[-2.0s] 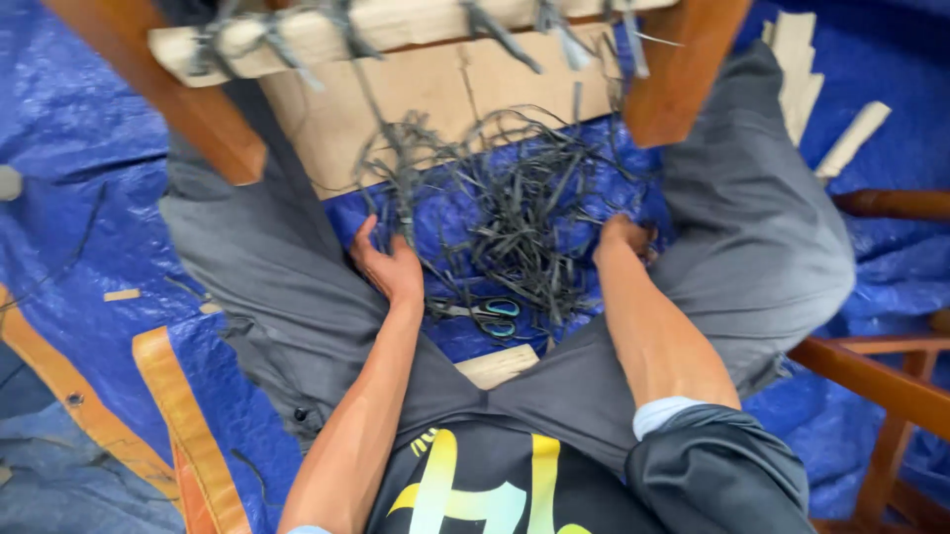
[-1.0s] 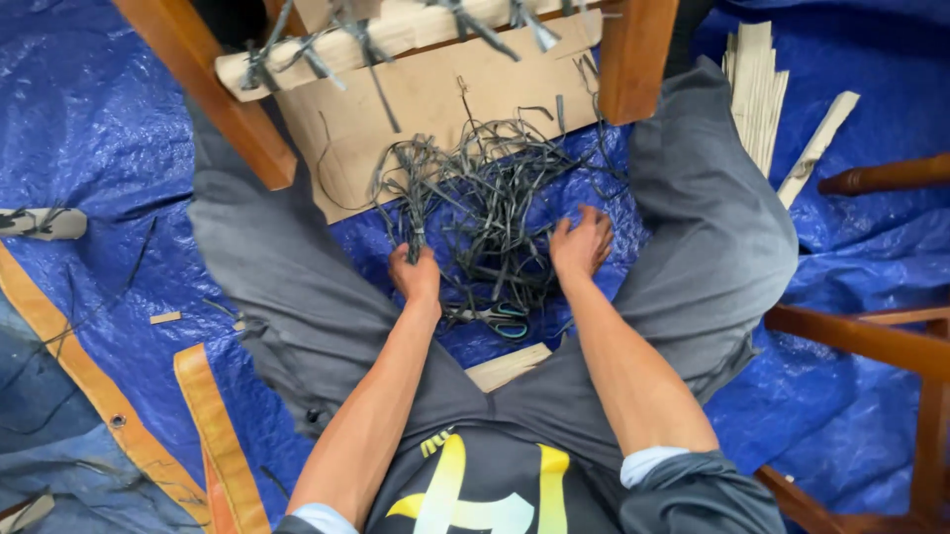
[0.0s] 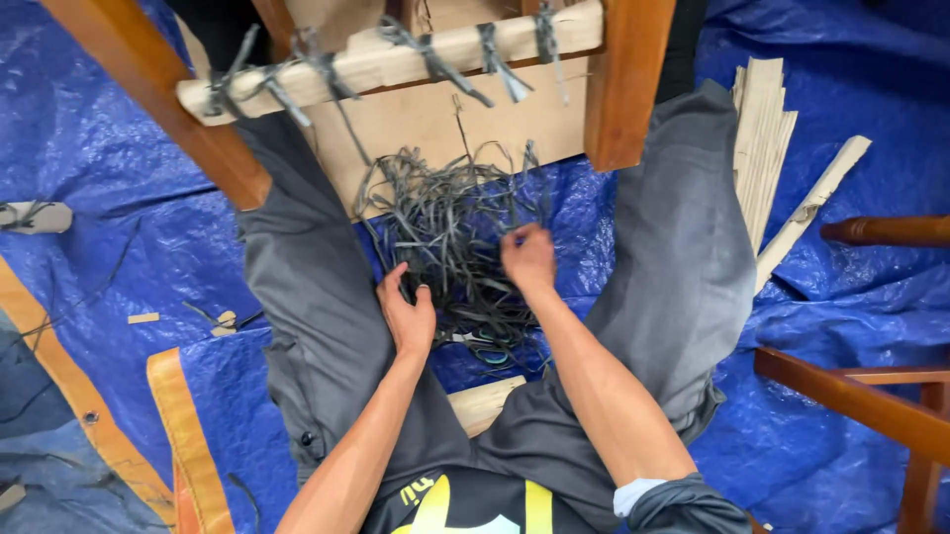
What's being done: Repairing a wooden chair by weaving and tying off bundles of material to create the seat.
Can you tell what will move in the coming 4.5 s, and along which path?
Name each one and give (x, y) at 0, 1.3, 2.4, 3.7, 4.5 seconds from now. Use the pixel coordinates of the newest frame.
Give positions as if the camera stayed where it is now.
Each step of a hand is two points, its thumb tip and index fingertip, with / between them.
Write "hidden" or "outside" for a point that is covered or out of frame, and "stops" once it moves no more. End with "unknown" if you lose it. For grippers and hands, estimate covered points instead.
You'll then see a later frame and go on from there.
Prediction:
gathered bunch of gray plastic strips: hidden (448, 208) (450, 244) (429, 254) (424, 248)
left hand: (422, 286)/(403, 265) (453, 195)/(474, 205) (464, 238)/(468, 232) (438, 248)/(448, 265) (436, 241)/(450, 254)
right hand: (509, 235)/(518, 233) (500, 230)/(498, 229) (482, 244)/(485, 237) (510, 246)/(516, 229) (477, 264)/(470, 225)

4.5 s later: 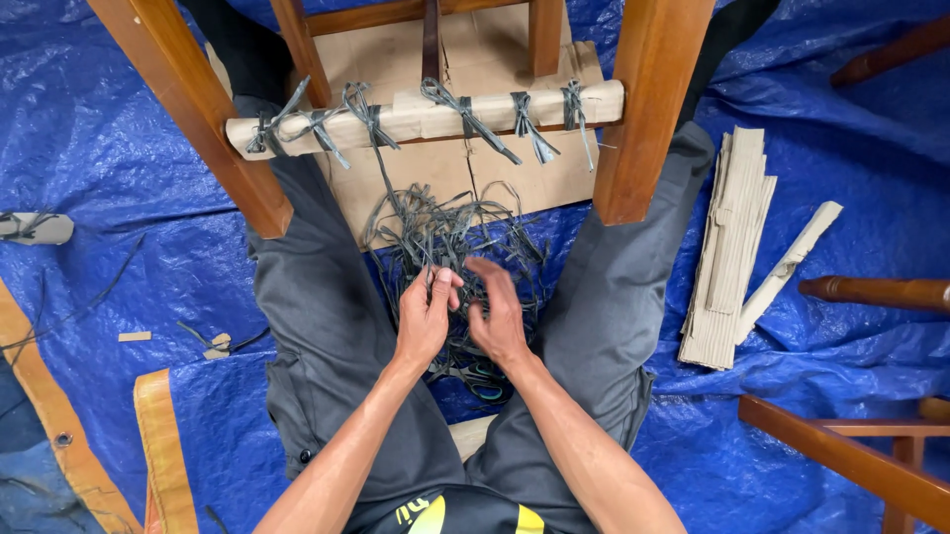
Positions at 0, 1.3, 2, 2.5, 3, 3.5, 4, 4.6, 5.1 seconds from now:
gathered bunch of gray plastic strips: (433, 277) (438, 283) (418, 253) (377, 252) (400, 276) (451, 285) (428, 267) (428, 272) (415, 273)
left hand: (446, 271)/(457, 285) (448, 280)/(464, 290) (427, 247)/(449, 264) (388, 248)/(415, 263) (411, 268)/(427, 279) (471, 278)/(480, 282) (446, 259)/(463, 259) (438, 266)/(451, 286) (423, 269)/(438, 287)
right hand: (482, 296)/(479, 258) (450, 317)/(445, 302) (449, 314)/(447, 299) (478, 284)/(481, 272) (478, 284)/(482, 264) (480, 295)/(480, 291) (469, 299)/(466, 297) (476, 293)/(468, 279) (458, 305)/(453, 295)

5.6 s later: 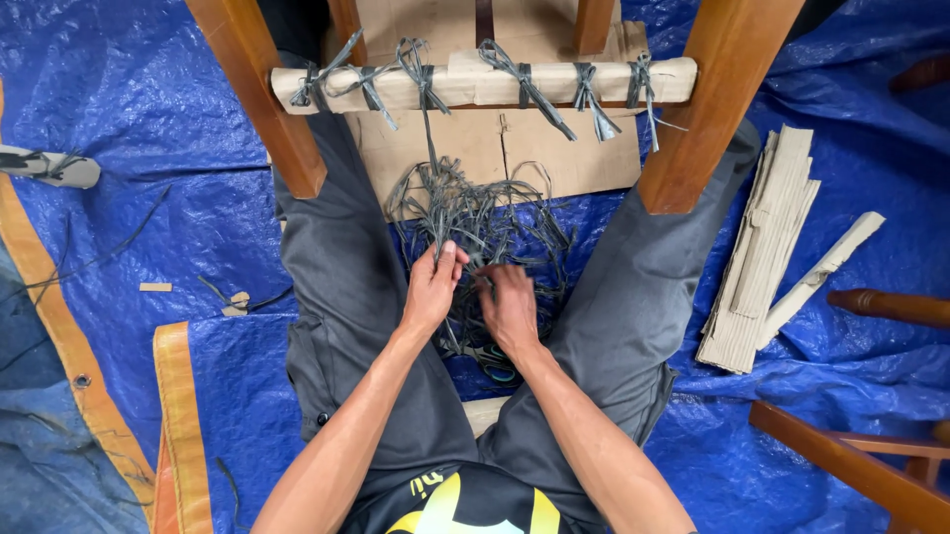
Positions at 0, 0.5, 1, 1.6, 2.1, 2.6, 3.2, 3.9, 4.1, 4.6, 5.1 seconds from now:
gathered bunch of gray plastic strips: (441, 248) (466, 261) (413, 252) (469, 213) (436, 227) (429, 214) (434, 205) (376, 193) (441, 224) (427, 215) (401, 212)
left hand: (451, 244)/(465, 262) (485, 262)/(493, 281) (418, 252)/(438, 280) (486, 211)/(476, 256) (446, 229)/(444, 259) (448, 214)/(440, 220) (454, 203)/(458, 225) (396, 195)/(410, 207) (464, 238)/(451, 226) (447, 227)/(439, 241) (421, 206)/(432, 231)
right hand: (475, 289)/(474, 274) (480, 301)/(486, 292) (452, 307)/(447, 306) (502, 278)/(501, 277) (547, 255)/(556, 256) (489, 238)/(480, 240) (463, 251)/(457, 258) (527, 225)/(530, 235) (483, 234)/(473, 226) (525, 212)/(524, 207) (484, 220)/(483, 222)

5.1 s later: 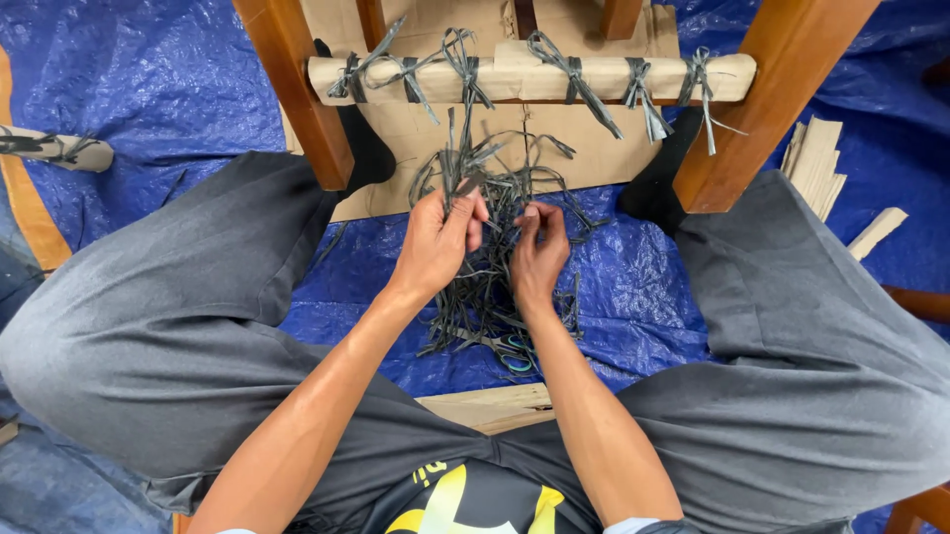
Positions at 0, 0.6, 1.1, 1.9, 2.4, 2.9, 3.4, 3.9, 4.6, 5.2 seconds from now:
tied bundle of gray plastic strips: hidden hidden hidden hidden hidden (447, 286) (463, 264) (478, 253) (541, 235) outside
gathered bunch of gray plastic strips: (451, 193) (469, 201) (463, 188) (457, 186) (438, 181) (414, 179) (411, 176) (416, 176) (448, 222) (460, 227)
tangled pile of gray plastic strips: (493, 270) (493, 270) (493, 270) (532, 200) (568, 204) stops
left hand: (474, 185)/(482, 214) (501, 204)/(495, 207) (480, 189)/(483, 225) (471, 188)/(473, 226) (453, 182)/(448, 216) (427, 180)/(426, 217) (423, 180)/(424, 217) (426, 181)/(429, 213) (481, 227)/(485, 226) (484, 242)/(487, 232)
right hand: (527, 208)/(525, 210) (489, 247)/(492, 241) (475, 248)/(471, 251) (532, 232)/(548, 218) (456, 265)/(462, 241) (447, 254)/(459, 247) (452, 246)/(467, 247) (469, 245)/(463, 237) (513, 259)/(509, 248) outside

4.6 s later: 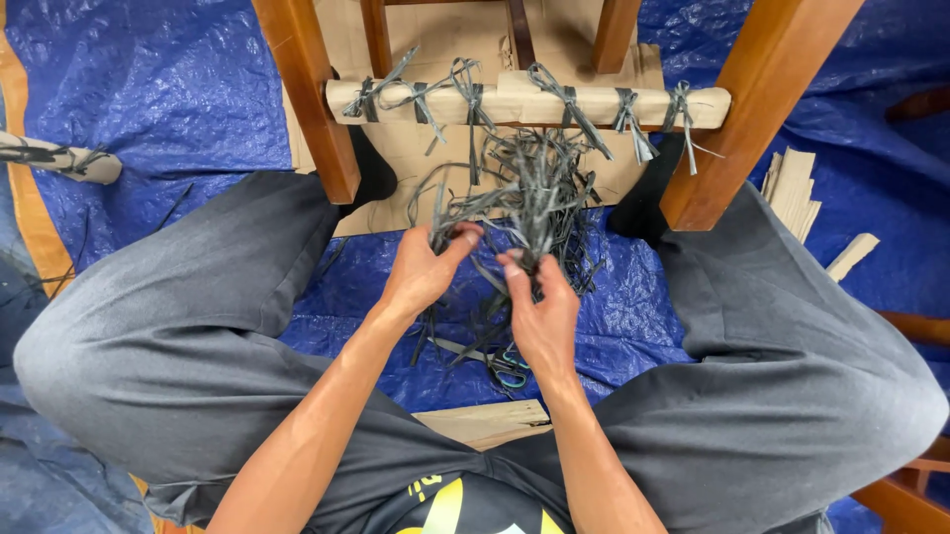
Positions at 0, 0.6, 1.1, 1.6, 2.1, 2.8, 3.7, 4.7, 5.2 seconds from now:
tied bundle of gray plastic strips: (531, 245) outside (766, 247) (809, 231) stops
gathered bunch of gray plastic strips: (442, 234) (453, 240) (471, 231) (523, 230) (563, 171) (549, 117) (369, 77) (547, 65) (533, 62)
left hand: (474, 239)/(477, 238) (476, 254)/(478, 244) (493, 239)/(496, 244) (557, 236)/(561, 244) (619, 197)/(614, 200) (562, 140)/(563, 169) (410, 77)/(438, 131) (607, 52)/(609, 101) (576, 47)/(578, 104)
right hand: (505, 269)/(501, 259) outside (780, 254)/(797, 251) (942, 272)/(899, 268) (625, 189)/(592, 183) (432, 328)/(424, 297) (511, 232)/(502, 227) (571, 156)/(558, 193) (555, 180)/(564, 202)

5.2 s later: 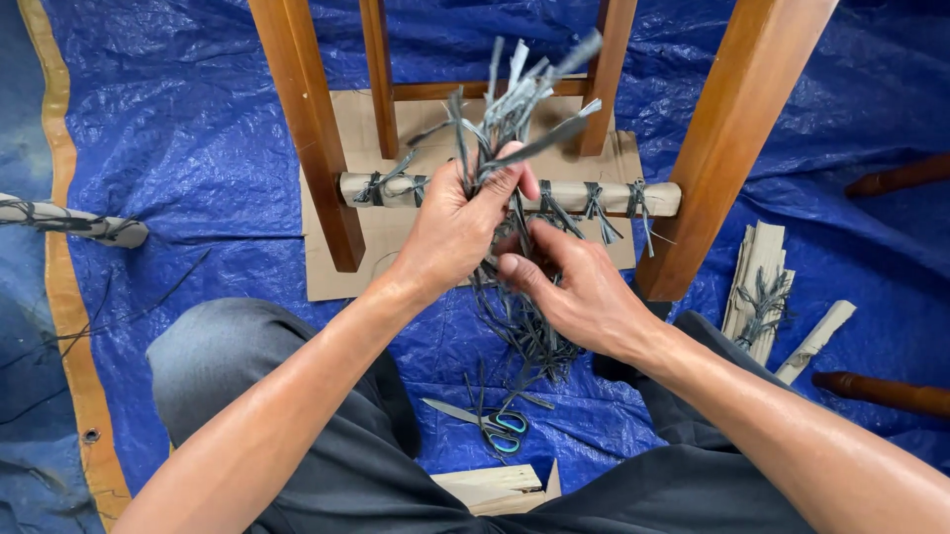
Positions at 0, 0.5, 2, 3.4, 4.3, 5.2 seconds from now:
gathered bunch of gray plastic strips: (487, 166) (506, 174) (577, 199) (599, 169) (461, 175) (416, 222)
left hand: (516, 160)/(521, 200) (538, 182)/(529, 220) (370, 326)/(350, 307) (558, 196)/(545, 161) (529, 157)/(529, 178) (448, 134)/(449, 167)
right hand: (508, 257)/(518, 273) (571, 212)/(570, 193) (543, 202)/(556, 229) (588, 163)/(561, 207) (510, 258)/(518, 251) (489, 289)/(490, 298)

